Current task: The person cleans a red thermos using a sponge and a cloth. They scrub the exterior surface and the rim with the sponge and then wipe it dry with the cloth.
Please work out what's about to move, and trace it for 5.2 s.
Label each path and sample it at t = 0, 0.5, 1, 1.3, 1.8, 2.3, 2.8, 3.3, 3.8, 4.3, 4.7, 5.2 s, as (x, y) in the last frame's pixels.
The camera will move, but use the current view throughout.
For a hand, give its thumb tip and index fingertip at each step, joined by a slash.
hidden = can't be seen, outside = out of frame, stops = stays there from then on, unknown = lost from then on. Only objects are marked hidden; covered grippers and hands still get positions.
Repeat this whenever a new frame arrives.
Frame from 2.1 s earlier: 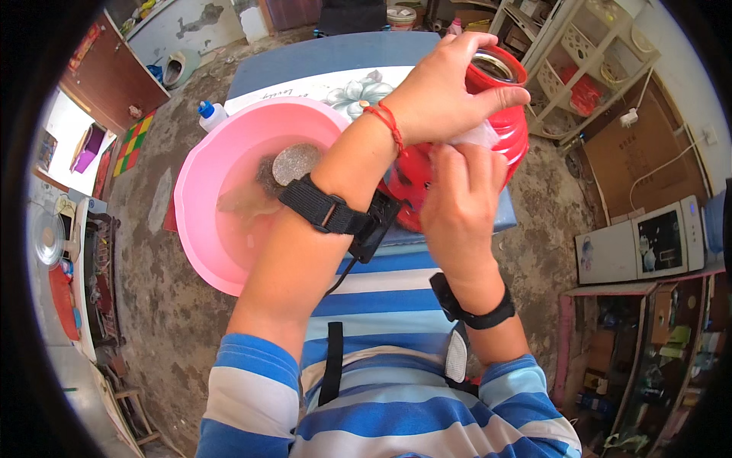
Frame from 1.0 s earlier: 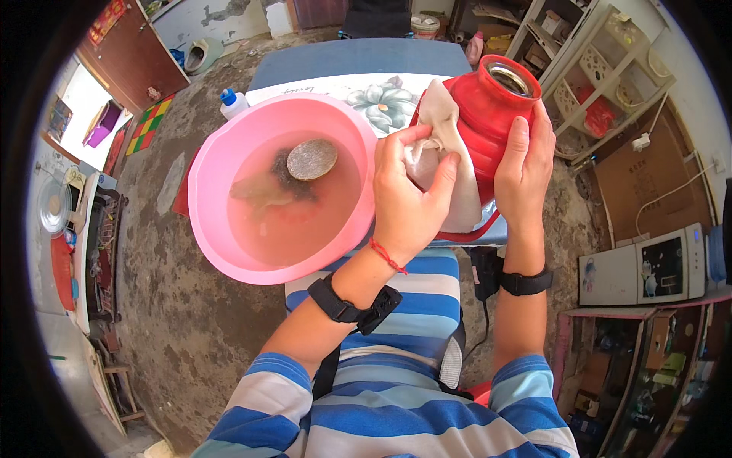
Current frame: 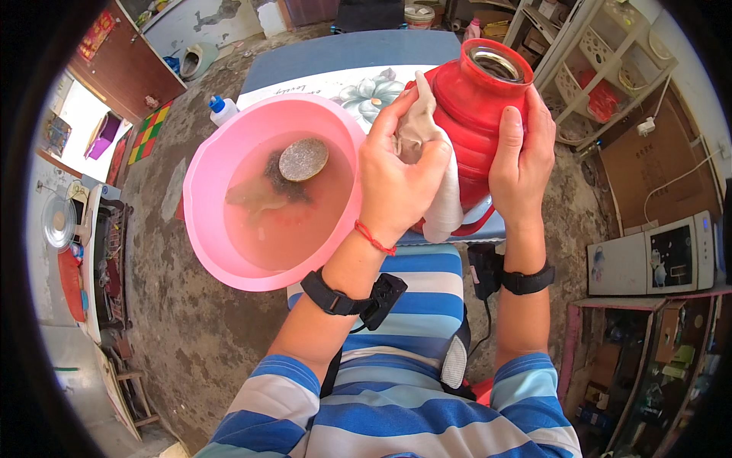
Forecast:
white cloth: (430, 140) (406, 119) (416, 99) (421, 114) (420, 122) (423, 127) (451, 161) (442, 151) (409, 125) (456, 164) (464, 190) (539, 172)
left hand: (440, 141)/(417, 95) (414, 105)/(411, 99) (411, 84)/(412, 82) (408, 114)/(408, 106) (407, 114)/(409, 106) (412, 131)/(411, 121) (438, 180)/(437, 163) (411, 161)/(434, 147) (393, 139)/(409, 127) (436, 177)/(459, 162) (448, 182)/(454, 170) (451, 106)/(404, 58)
right hand: (507, 111)/(523, 81) (512, 112)/(526, 82) (514, 112)/(529, 84) (514, 110)/(529, 82) (516, 114)/(531, 84) (512, 110)/(529, 83) (515, 112)/(530, 85) (509, 110)/(526, 82) (499, 108)/(521, 79) (509, 109)/(525, 81) (532, 172)/(538, 122) (546, 173)/(558, 151)

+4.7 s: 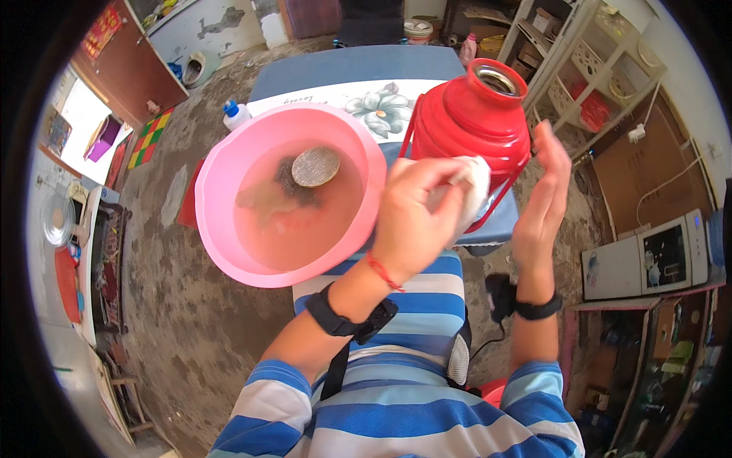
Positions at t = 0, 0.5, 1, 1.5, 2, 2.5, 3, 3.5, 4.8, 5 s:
red thermos: (469, 135) (469, 135) (478, 143) (476, 144) (474, 145) (486, 147) (482, 145) (475, 151) (472, 133) (469, 133)
white cloth: (471, 189) (535, 175) (504, 169) (502, 168) (500, 179) (460, 160) (468, 164) (507, 188) (426, 176) (419, 171)
left hand: (457, 182)/(462, 172) (460, 115)/(418, 72) (505, 115)/(476, 75) (501, 113)/(472, 74) (498, 111)/(473, 75) (509, 120)/(449, 69) (520, 130)/(457, 65) (517, 125)/(462, 71) (476, 219)/(465, 170) (475, 212)/(455, 162)
right hand: (531, 171)/(534, 129) (541, 175)/(552, 155) (475, 190)/(488, 178) (476, 187)/(492, 170) (470, 191)/(484, 177) (413, 183)/(420, 152) (447, 199)/(441, 172) (487, 211)/(482, 190) (503, 123)/(535, 95) (495, 125)/(531, 94)

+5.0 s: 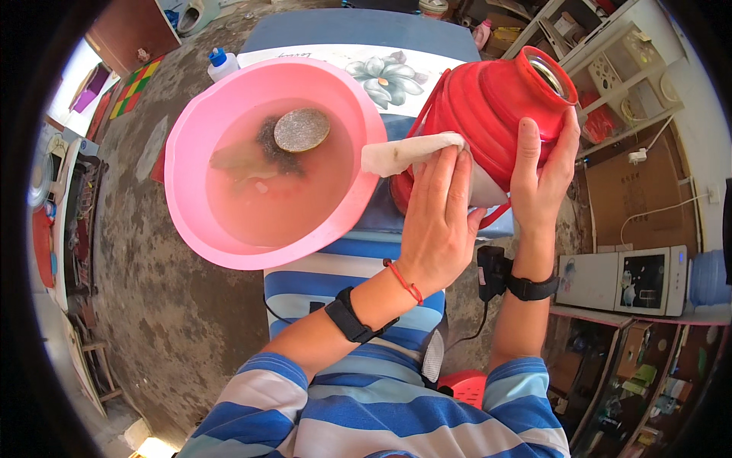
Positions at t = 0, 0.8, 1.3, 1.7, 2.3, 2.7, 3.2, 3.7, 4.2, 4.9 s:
red thermos: (489, 124) (484, 126) (481, 127) (484, 124) (481, 123) (482, 120) (478, 124) (480, 119) (475, 127) (474, 132)
white cloth: (423, 155) (421, 159) (432, 94) (440, 138) (439, 137) (441, 158) (416, 128) (438, 163) (358, 177) (306, 187)
left hand: (477, 210)/(469, 153) (460, 190)/(464, 144) (431, 92)/(433, 74) (436, 137)/(439, 104) (421, 154)/(447, 137) (463, 194)/(481, 178) (417, 159)/(448, 140) (460, 201)/(483, 191) (324, 135)/(330, 127) (300, 206)/(320, 178)

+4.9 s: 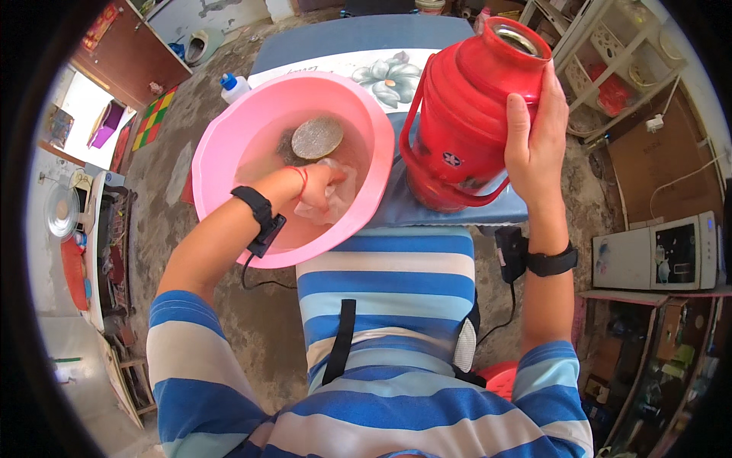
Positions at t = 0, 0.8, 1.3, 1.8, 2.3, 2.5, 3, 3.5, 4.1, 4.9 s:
white cloth: (328, 192) (280, 160) (258, 140) (257, 148) (257, 153) (258, 154) (422, 119) (444, 131) (439, 118) (441, 127)
left hand: (324, 211)/(341, 183) (286, 130)/(290, 148) (266, 132)/(265, 151) (255, 123)/(264, 136) (246, 133)/(246, 141) (256, 130)/(257, 139) (436, 124)/(430, 115) (436, 145)/(451, 129) (426, 142)/(449, 126) (430, 149)/(456, 134)
right hand: (509, 99)/(546, 60) (605, 141)/(573, 95) (584, 186)/(558, 140) (576, 112)/(564, 80) (522, 55)/(538, 33) (518, 60)/(543, 37) (518, 62)/(542, 39) (516, 64)/(542, 41) (514, 65)/(537, 39) (506, 66)/(538, 41)

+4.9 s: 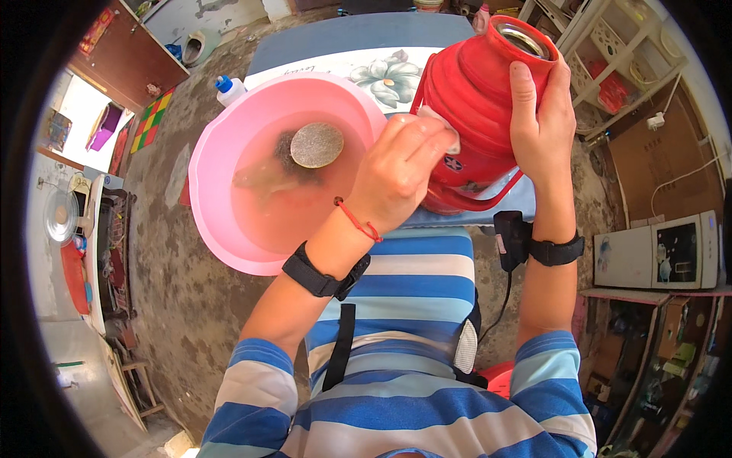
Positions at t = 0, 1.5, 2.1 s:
red thermos: (478, 112) (498, 113) (480, 114)
white cloth: (441, 129) (514, 196) (473, 177)
left hand: (430, 152)/(457, 138) (487, 137)/(466, 104) (514, 70)/(470, 27)
right hand: (509, 67)/(541, 41) (525, 192)/(535, 170) (475, 186)/(485, 170)

